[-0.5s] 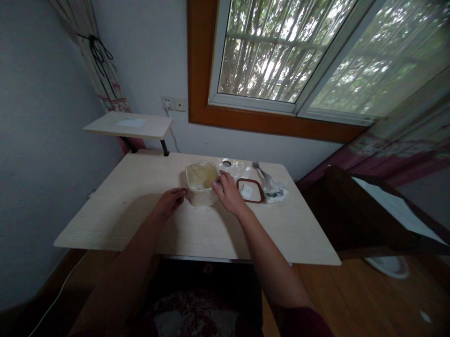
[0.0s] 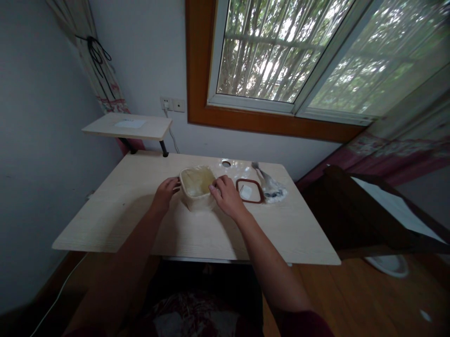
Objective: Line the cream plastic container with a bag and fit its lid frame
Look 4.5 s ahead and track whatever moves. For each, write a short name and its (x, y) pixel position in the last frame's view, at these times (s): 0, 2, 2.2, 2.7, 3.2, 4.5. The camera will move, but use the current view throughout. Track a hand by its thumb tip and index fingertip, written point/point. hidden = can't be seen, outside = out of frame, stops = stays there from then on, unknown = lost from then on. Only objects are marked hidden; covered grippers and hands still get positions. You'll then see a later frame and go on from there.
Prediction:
left hand: (178, 180)/(181, 180) (187, 187)/(192, 184) (185, 188)/(187, 183) (185, 189)/(184, 184) (184, 190)/(187, 188) (178, 202)/(176, 189)
right hand: (210, 187)/(211, 188) (219, 185)/(214, 185) (217, 189)/(215, 184) (219, 191)/(219, 185) (221, 189)/(219, 185) (221, 202)/(222, 189)

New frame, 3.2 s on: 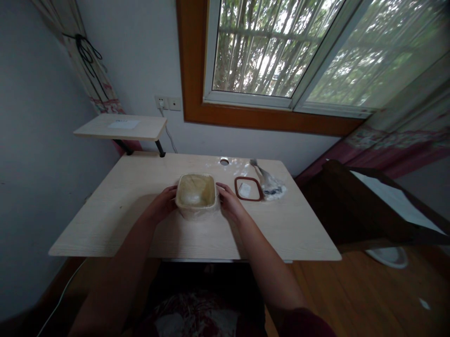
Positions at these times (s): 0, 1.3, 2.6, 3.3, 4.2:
left hand: (181, 192)/(185, 189) (176, 204)/(174, 190) (183, 208)/(183, 205) (174, 205)/(186, 202) (187, 200)/(181, 201)
right hand: (219, 189)/(217, 184) (219, 202)/(220, 189) (212, 207)/(209, 204) (214, 204)/(211, 207) (209, 209)/(203, 205)

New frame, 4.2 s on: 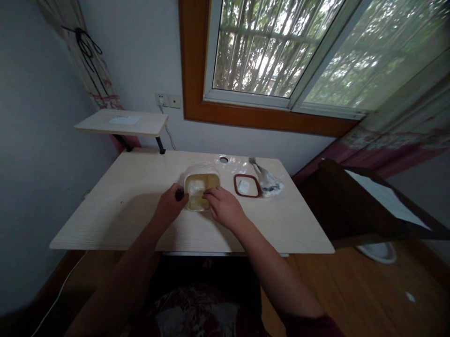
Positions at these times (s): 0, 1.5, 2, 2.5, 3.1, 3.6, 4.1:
cream plastic container: (201, 191) (207, 194) (210, 197) (209, 193) stops
clear plastic liner bag: (200, 190) (205, 195) (209, 198) (208, 193) stops
left hand: (188, 194)/(182, 195) (193, 201)/(192, 196) (195, 205)/(195, 200) (194, 199)/(191, 197) stops

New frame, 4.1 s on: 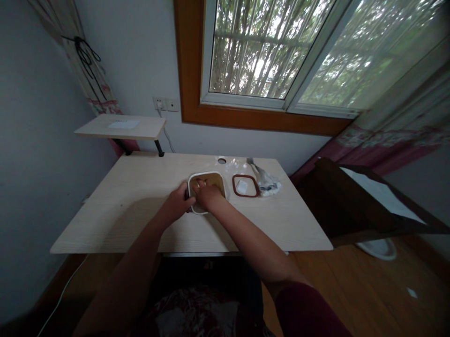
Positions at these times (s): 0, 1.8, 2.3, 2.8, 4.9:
right hand: (197, 193)/(194, 187) (203, 200)/(202, 198) (198, 205)/(200, 202) (193, 212)/(194, 209) (197, 207)/(200, 204)

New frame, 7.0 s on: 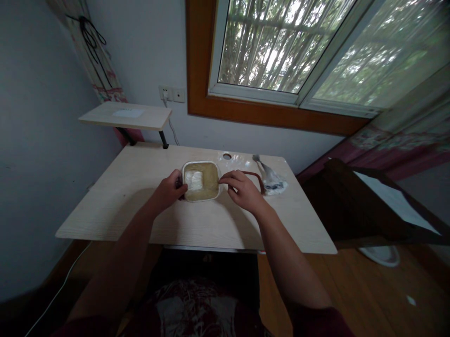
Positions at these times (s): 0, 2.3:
cream plastic container: (200, 182) (209, 188)
clear plastic liner bag: (201, 182) (209, 186)
left hand: (188, 186)/(181, 184) (195, 191)/(189, 189)

